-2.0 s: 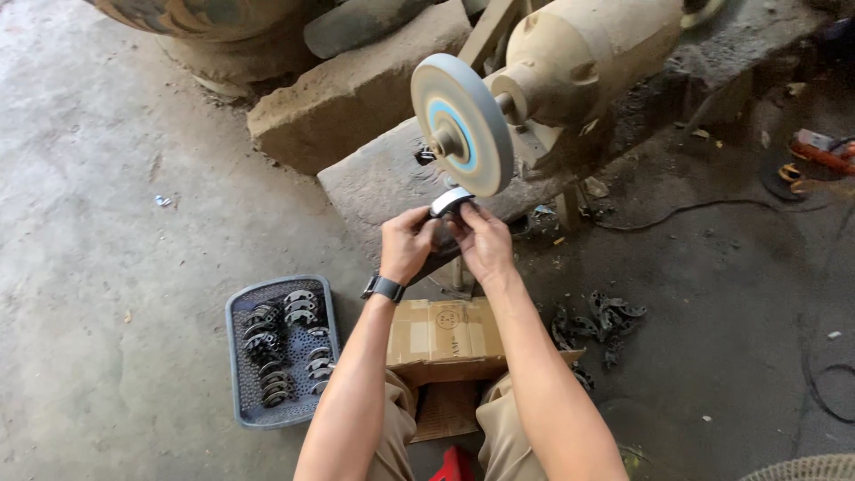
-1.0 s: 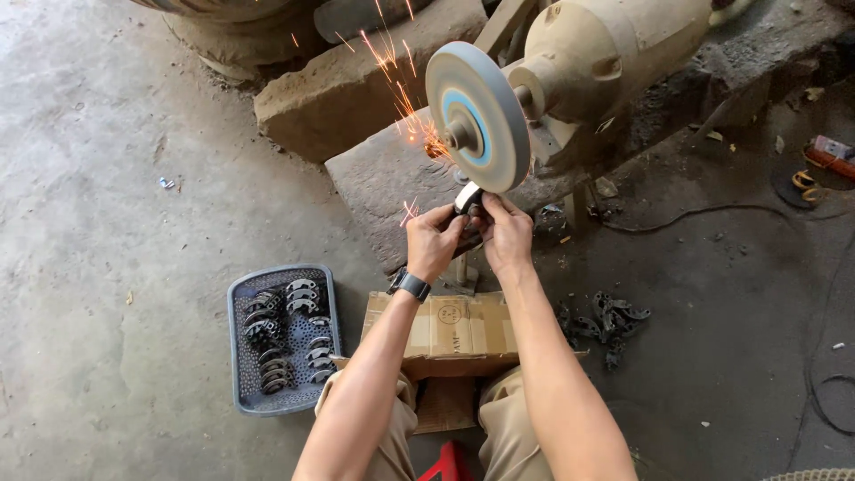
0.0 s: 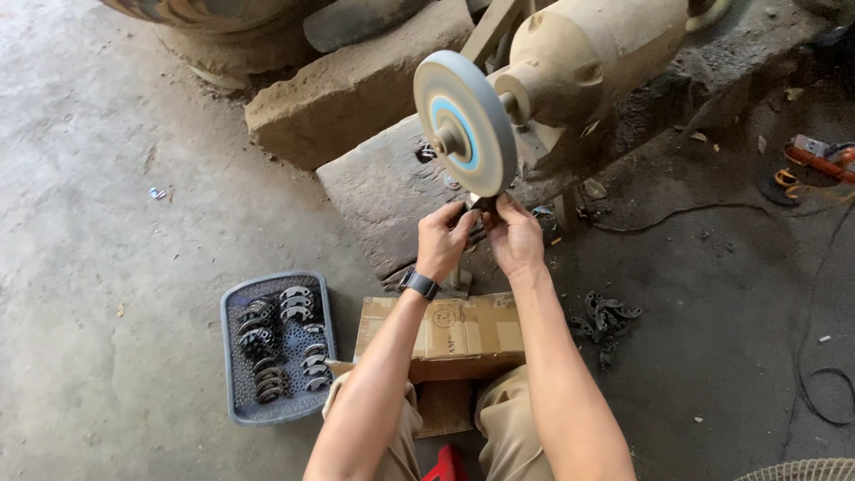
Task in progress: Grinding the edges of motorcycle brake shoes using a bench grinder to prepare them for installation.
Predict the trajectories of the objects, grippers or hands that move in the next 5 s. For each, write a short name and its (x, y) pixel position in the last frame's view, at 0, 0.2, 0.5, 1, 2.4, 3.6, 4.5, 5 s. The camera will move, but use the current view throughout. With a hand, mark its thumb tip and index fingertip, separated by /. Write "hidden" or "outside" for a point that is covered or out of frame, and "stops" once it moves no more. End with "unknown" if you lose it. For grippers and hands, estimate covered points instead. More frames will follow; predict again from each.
curved metal brake shoe: (478, 202) (489, 204) (482, 200) (462, 199) (482, 203) (450, 198) (456, 198) (443, 196)
left hand: (475, 212)/(472, 210) (488, 204)/(490, 204) (480, 210)/(481, 205) (456, 213)/(453, 205) (485, 206)/(485, 211) (446, 203)/(442, 195) (449, 215)/(447, 205) (435, 211)/(433, 198)
right hand: (506, 194)/(499, 188) (519, 187)/(510, 177) (506, 191)/(501, 184) (484, 195)/(480, 185) (512, 184)/(506, 176) (478, 195)/(473, 189) (478, 200)/(473, 194) (465, 200)/(460, 194)

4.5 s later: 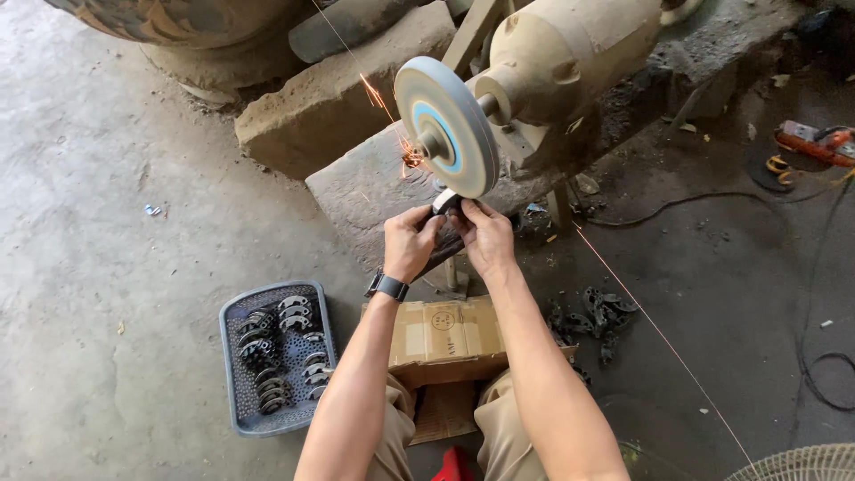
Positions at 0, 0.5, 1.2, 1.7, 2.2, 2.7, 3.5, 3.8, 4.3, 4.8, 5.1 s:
curved metal brake shoe: (446, 200) (433, 199) (431, 200) (431, 200) (426, 203) (432, 200) (462, 203) (470, 203) (448, 201) (448, 204) (460, 199)
left hand: (440, 217)/(438, 207) (426, 214)/(422, 201) (421, 221)/(421, 212) (423, 217)/(420, 205) (412, 223)/(409, 210) (422, 217)/(419, 205) (445, 214)/(442, 215) (451, 201)/(452, 209) (441, 214)/(444, 218) (434, 227)/(430, 216) (439, 213)/(437, 196)
right hand: (469, 201)/(464, 195) (456, 201)/(450, 195) (449, 202)/(443, 196) (452, 200)/(447, 192) (443, 208)/(436, 202) (451, 203)/(445, 198) (477, 210)/(472, 207) (484, 208)/(478, 207) (468, 200)/(462, 196) (465, 205)/(458, 201) (477, 203)/(472, 196)

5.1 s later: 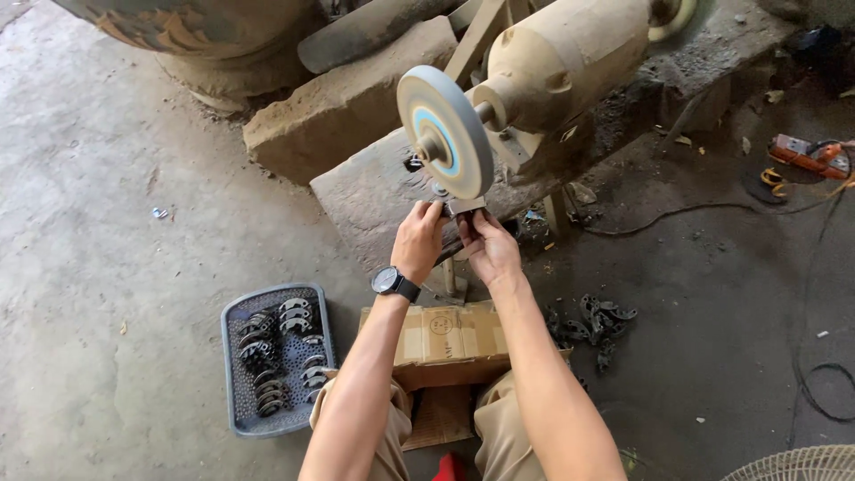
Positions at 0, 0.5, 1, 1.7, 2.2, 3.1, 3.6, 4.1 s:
curved metal brake shoe: (464, 207) (462, 208) (425, 217) (302, 326) (307, 405) (320, 367) hidden hidden
left hand: (443, 220)/(442, 204) (448, 218)/(444, 202) (407, 240)/(404, 224) (313, 359)/(315, 340) (318, 416)/(313, 411) (319, 374)/(321, 374) (333, 355)/(307, 362) (336, 354)/(306, 363)
right hand: (480, 211)/(475, 205) (479, 209)/(475, 201) (441, 217)/(435, 211) (310, 309)/(308, 306) (277, 338)/(273, 329) (294, 315)/(291, 309) (302, 322)/(300, 316) (308, 321)/(308, 315)

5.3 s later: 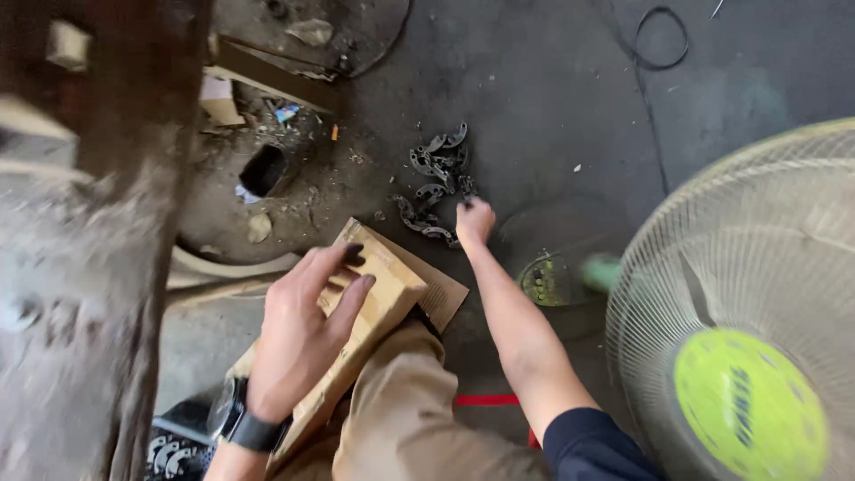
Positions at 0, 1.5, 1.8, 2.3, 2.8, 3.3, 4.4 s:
curved metal brake shoe: (466, 191) (352, 167) (144, 326) (83, 330) (69, 328) (63, 336) (75, 329)
left hand: (368, 283)/(358, 247) (260, 381)/(256, 354) (157, 411)/(135, 382) (75, 378)/(64, 375) (27, 380)/(19, 373) (30, 374)/(25, 367) (52, 360)/(39, 351)
right hand: (460, 202)/(464, 202) (362, 155)/(355, 149) (141, 334)/(145, 320) (120, 296)/(107, 293) (120, 282)/(110, 275) (106, 292)/(98, 283) (111, 288)/(98, 278)

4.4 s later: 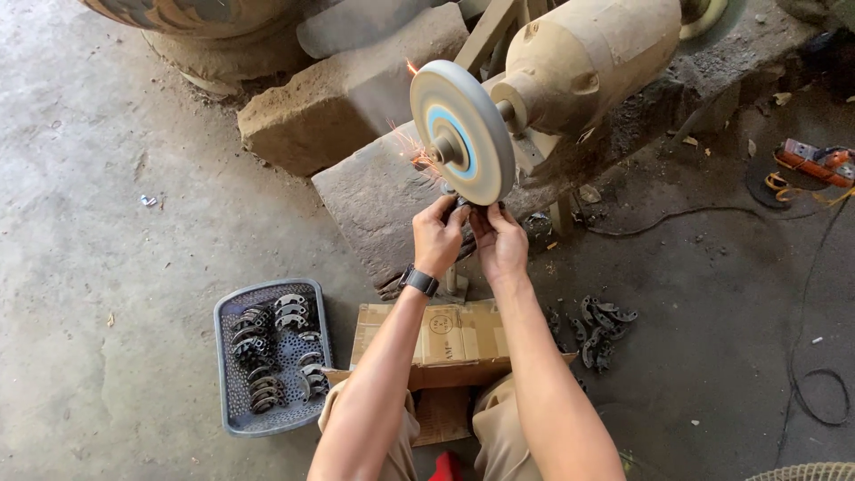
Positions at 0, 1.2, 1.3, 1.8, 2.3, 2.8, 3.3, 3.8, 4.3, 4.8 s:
curved metal brake shoe: (469, 204) (464, 206) (464, 207) (458, 205) (460, 213) (453, 210) (458, 208) (458, 207) (450, 205) (449, 206)
left hand: (464, 208)/(459, 199) (457, 215)/(453, 205) (459, 215)/(455, 207) (453, 215)/(449, 205) (452, 229)/(446, 223) (447, 226)/(444, 227) (451, 224)/(449, 218) (453, 223)/(451, 221) (439, 224)/(438, 217) (440, 224)/(442, 217)
right hand: (495, 204)/(488, 194) (486, 201)/(480, 189) (487, 200)/(482, 190) (485, 201)/(478, 191) (480, 209)/(474, 203) (470, 203)/(463, 196) (475, 201)/(467, 197) (477, 198)/(468, 194) (469, 202)/(463, 194) (471, 206)/(466, 198)

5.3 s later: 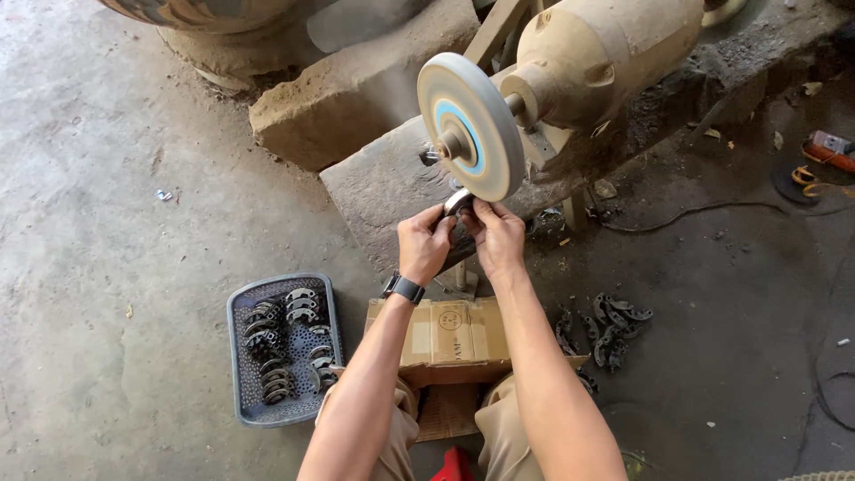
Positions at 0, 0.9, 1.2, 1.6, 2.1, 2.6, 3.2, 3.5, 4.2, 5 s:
left hand: (450, 217)/(448, 209) (433, 219)/(431, 205) (449, 217)/(448, 209) (450, 215)/(446, 203) (445, 213)/(445, 198) (446, 223)/(443, 218) (440, 217)/(438, 215) (451, 213)/(448, 204) (441, 220)/(442, 209) (445, 214)/(442, 205)

